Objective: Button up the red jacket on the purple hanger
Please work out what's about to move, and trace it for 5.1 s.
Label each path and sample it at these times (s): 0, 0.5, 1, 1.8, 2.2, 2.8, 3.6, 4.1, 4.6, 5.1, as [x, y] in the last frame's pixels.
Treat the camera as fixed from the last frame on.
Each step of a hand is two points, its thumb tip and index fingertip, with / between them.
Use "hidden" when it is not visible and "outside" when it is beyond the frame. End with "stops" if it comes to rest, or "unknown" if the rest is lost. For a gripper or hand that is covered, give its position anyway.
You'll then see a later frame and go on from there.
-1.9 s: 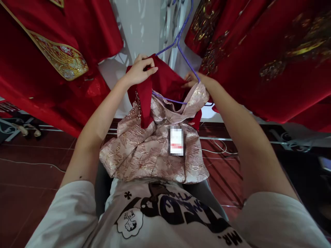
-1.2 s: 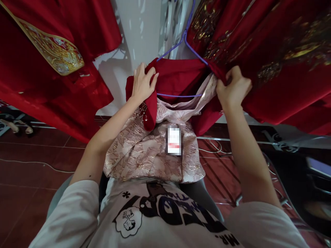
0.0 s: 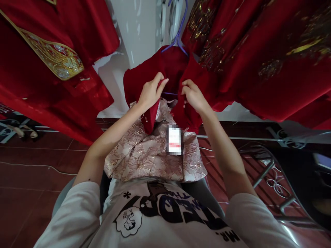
left hand: [169, 80]/[166, 83] [165, 90]/[165, 81] [162, 95]/[164, 90] [165, 95]/[167, 94] [169, 98]/[171, 94] [172, 100]/[171, 106] [159, 108]/[156, 111] [145, 101]/[146, 100] [147, 103]/[150, 100] [146, 104]/[148, 101]
right hand: [174, 85]/[177, 88] [168, 90]/[171, 81] [167, 89]/[167, 81] [166, 94]/[169, 85] [164, 92]/[168, 81] [173, 104]/[178, 94] [154, 113]/[162, 105] [153, 110]/[160, 104] [151, 102]/[154, 97] [151, 102]/[152, 97]

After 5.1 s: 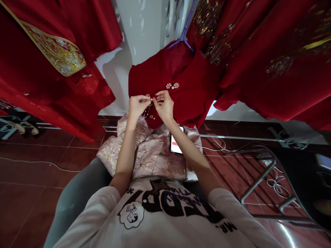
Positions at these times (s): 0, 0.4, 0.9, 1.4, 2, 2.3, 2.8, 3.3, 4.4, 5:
left hand: [148, 101]/[150, 99] [152, 115]/[153, 115] [155, 117]/[155, 120] [152, 119]/[156, 119] [153, 118]/[156, 118] [153, 118]/[156, 119] [152, 118]/[155, 119] [155, 120]/[156, 119] [149, 119]/[154, 116] [155, 119]/[155, 117]
right hand: [154, 100]/[155, 95] [164, 108]/[161, 108] [170, 118]/[169, 115] [167, 117]/[170, 117] [165, 122]/[167, 117] [164, 121]/[167, 117] [160, 119]/[162, 115] [158, 116]/[160, 115] [166, 110]/[165, 110] [163, 114]/[162, 112]

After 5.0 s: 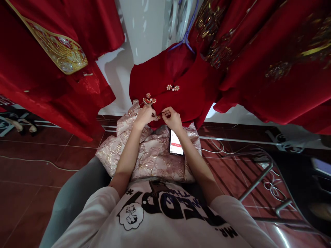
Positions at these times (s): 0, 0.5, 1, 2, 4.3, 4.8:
red jacket: [173, 85] [173, 85] [173, 85] [173, 85] [179, 76] [177, 83]
purple hanger: [184, 45] [184, 45] [184, 45] [184, 45] [183, 54] [184, 54]
pink brocade dress: [154, 150] [154, 150] [154, 150] [154, 150] [161, 139] [160, 139]
left hand: [155, 119]/[155, 118] [156, 117]/[158, 117] [152, 99]/[152, 98] [167, 93]/[170, 87] [157, 76]/[147, 71] unknown
right hand: [163, 115]/[163, 113] [162, 116]/[163, 112] [160, 120]/[161, 113] [160, 122]/[161, 116] [195, 84]/[201, 81] [216, 84]/[217, 86]

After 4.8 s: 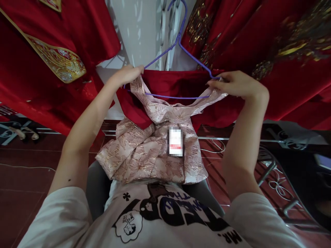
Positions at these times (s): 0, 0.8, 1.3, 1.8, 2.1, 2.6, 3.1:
red jacket: [171, 86] [144, 106] stops
right hand: [209, 85]/[210, 88] [216, 100]/[217, 92] [245, 101]/[249, 98] [292, 97]/[273, 95] [291, 97]/[271, 94] [275, 97]/[260, 100] [209, 78]/[213, 73]

